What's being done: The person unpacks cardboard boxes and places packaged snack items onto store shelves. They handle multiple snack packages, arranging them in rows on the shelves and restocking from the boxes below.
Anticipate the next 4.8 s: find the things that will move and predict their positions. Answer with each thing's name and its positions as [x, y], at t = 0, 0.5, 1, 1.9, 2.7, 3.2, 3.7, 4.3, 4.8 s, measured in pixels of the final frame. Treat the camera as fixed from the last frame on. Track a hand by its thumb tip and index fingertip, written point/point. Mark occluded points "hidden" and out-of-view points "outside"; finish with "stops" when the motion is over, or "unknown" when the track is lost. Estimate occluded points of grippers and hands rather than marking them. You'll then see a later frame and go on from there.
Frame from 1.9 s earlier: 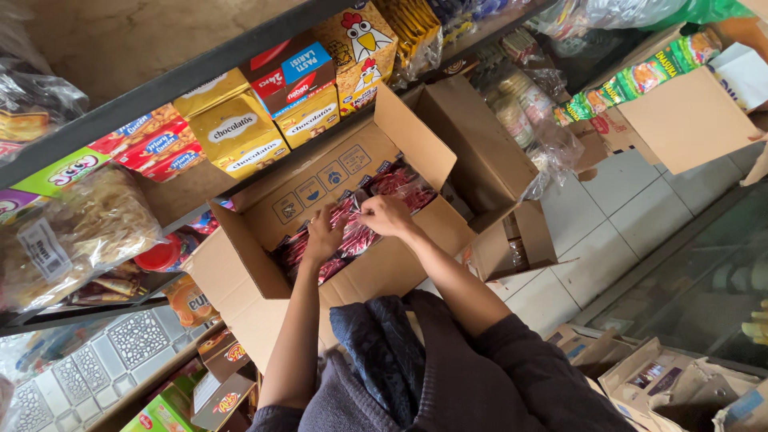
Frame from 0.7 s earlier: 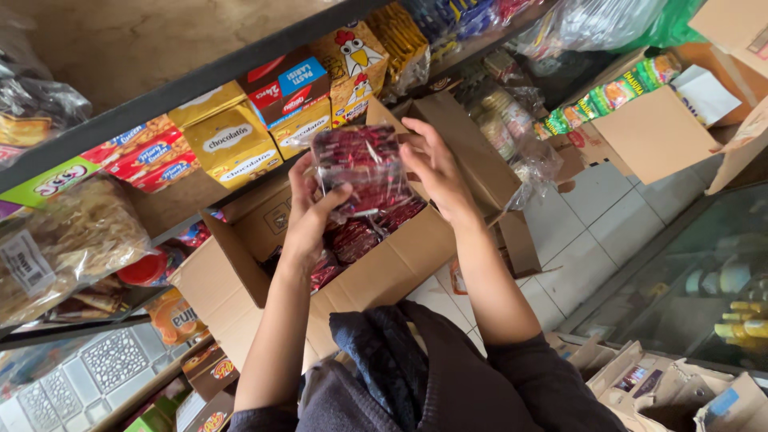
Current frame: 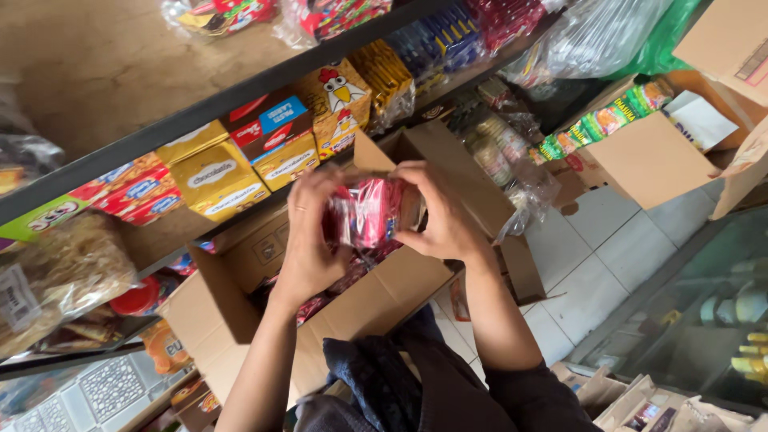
maroon biscuit multipack: [372, 211] [449, 75] outside outside outside outside outside outside outside
left hand: [344, 237]/[333, 174] [423, 100]/[381, 90] [467, 20]/[421, 17] outside outside outside outside outside [492, 27]/outside
right hand: [395, 231]/[396, 173] [454, 136]/[465, 112] outside outside unknown

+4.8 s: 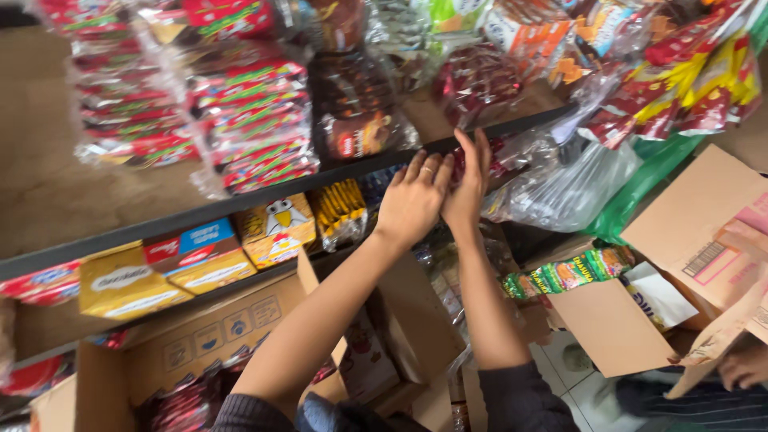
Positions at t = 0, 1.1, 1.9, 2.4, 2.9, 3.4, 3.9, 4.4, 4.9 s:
maroon biscuit multipack: hidden [300, 350] [291, 353] [282, 333] [329, 326] [463, 237] [510, 52] [478, 37] [484, 42]
left hand: [437, 188]/[445, 155] [277, 375]/[278, 368] [259, 369]/[248, 369] [265, 358]/[278, 328] [314, 339]/[302, 291] [419, 252]/[454, 213] [478, 113]/[462, 37] [462, 109]/[451, 35] [467, 114]/[444, 43]
right hand: [441, 161]/[459, 130] [283, 380]/[308, 365] [306, 347]/[312, 352] [344, 322]/[328, 313] [370, 343]/[362, 290] [477, 276]/[476, 217] [511, 83]/[515, 31] [491, 86]/[499, 26] [482, 132]/[502, 95]

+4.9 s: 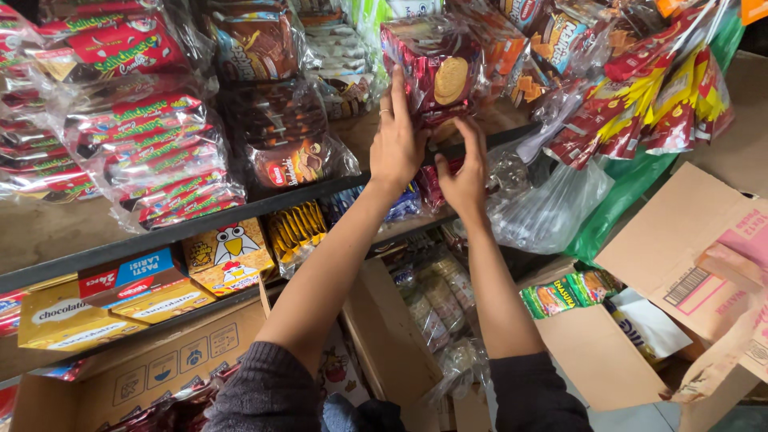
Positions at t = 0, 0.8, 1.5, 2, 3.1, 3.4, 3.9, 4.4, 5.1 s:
maroon biscuit multipack: [199, 421] [199, 421] [199, 421] [200, 415] [197, 411] [226, 397] [215, 417] [222, 409] outside
maroon biscuit multipack: outside outside outside outside outside outside [136, 431] [145, 418] [79, 417]
left hand: [425, 139]/[392, 69] [318, 279]/[312, 255] [166, 399]/[151, 388] outside/[145, 421] [140, 407]/[132, 419] [163, 409]/[163, 421] [140, 374]/[165, 365] [154, 388]/[166, 389] outside/[99, 414]
right hand: [441, 157]/[457, 120] [349, 256]/[364, 223] [222, 405]/[215, 375] outside/[189, 412] [209, 393]/[213, 392] [244, 386]/[249, 378] [233, 411]/[250, 382] [245, 420]/[271, 356] outside/[143, 411]

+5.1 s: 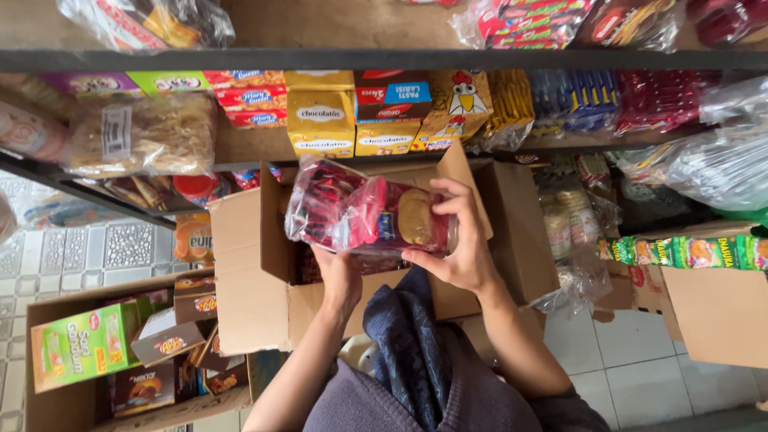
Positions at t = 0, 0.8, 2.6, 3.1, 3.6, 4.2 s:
maroon biscuit multipack: [402, 218] outside outside outside outside outside
maroon biscuit multipack: [326, 206] [325, 159] outside outside outside outside
left hand: [354, 238]/[320, 213] [355, 197]/[326, 170] outside outside stops
right hand: [403, 253]/[435, 209] outside outside outside unknown

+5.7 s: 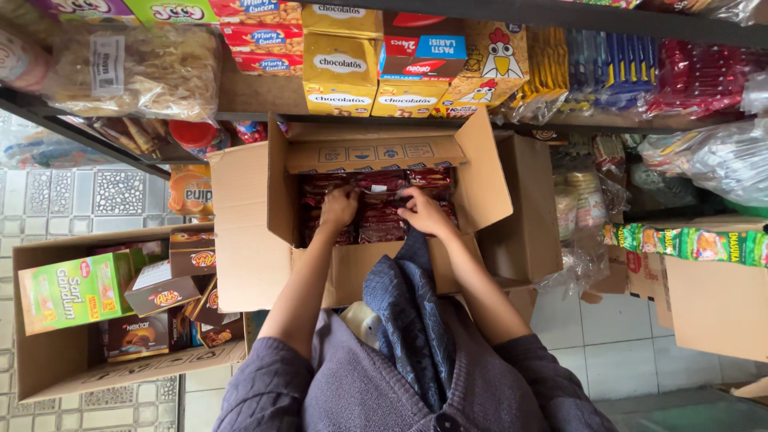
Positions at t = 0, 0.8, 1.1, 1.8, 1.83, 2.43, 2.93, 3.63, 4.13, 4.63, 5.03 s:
maroon biscuit multipack: [379, 192] [406, 162] [444, 106] [463, 157] [464, 159] [508, 167] [511, 169] [518, 164] [527, 134] [553, 126] [551, 139]
left hand: [360, 185]/[356, 182] [377, 194]/[372, 195] [415, 176]/[391, 162] outside outside outside outside outside outside [522, 168]/[520, 84] [530, 182]/[521, 98]
right hand: [394, 209]/[400, 189] [423, 167]/[436, 133] [461, 145]/[476, 99] [487, 174]/[468, 143] [487, 177]/[469, 146] [518, 196]/[511, 157] [524, 200]/[517, 161] [532, 198]/[531, 160] [546, 177]/[550, 137] [553, 170]/[577, 131] [553, 175]/[588, 137]

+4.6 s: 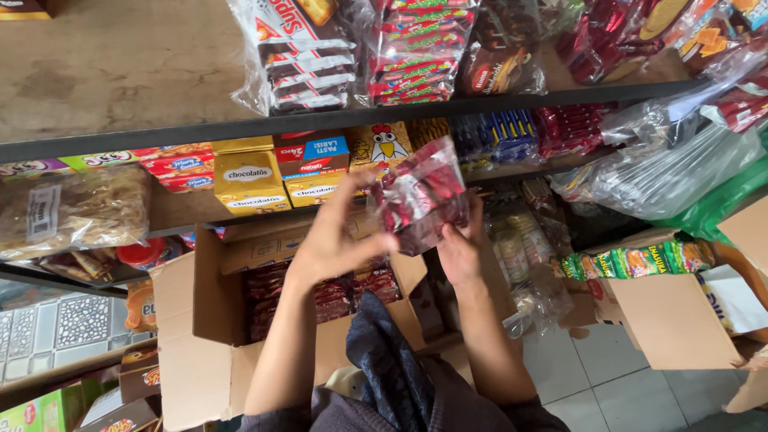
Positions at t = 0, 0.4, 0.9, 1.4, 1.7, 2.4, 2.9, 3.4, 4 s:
maroon biscuit multipack: [420, 197] [420, 208] [516, 205] [689, 126] [731, 92] outside outside outside hidden
left hand: [395, 238]/[373, 172] [412, 247]/[387, 180] [478, 229]/[504, 172] [590, 143]/[644, 78] [629, 90]/[648, 36] [612, 77]/[638, 20] [615, 76]/[640, 22] [599, 95]/[629, 71] [536, 187]/[550, 165]
right hand: [446, 230]/[461, 192] [442, 235]/[462, 198] [524, 231]/[560, 165] [676, 149]/[746, 113] [717, 112]/outside outside outside [651, 59]/[670, 18] [566, 168]/[571, 158]

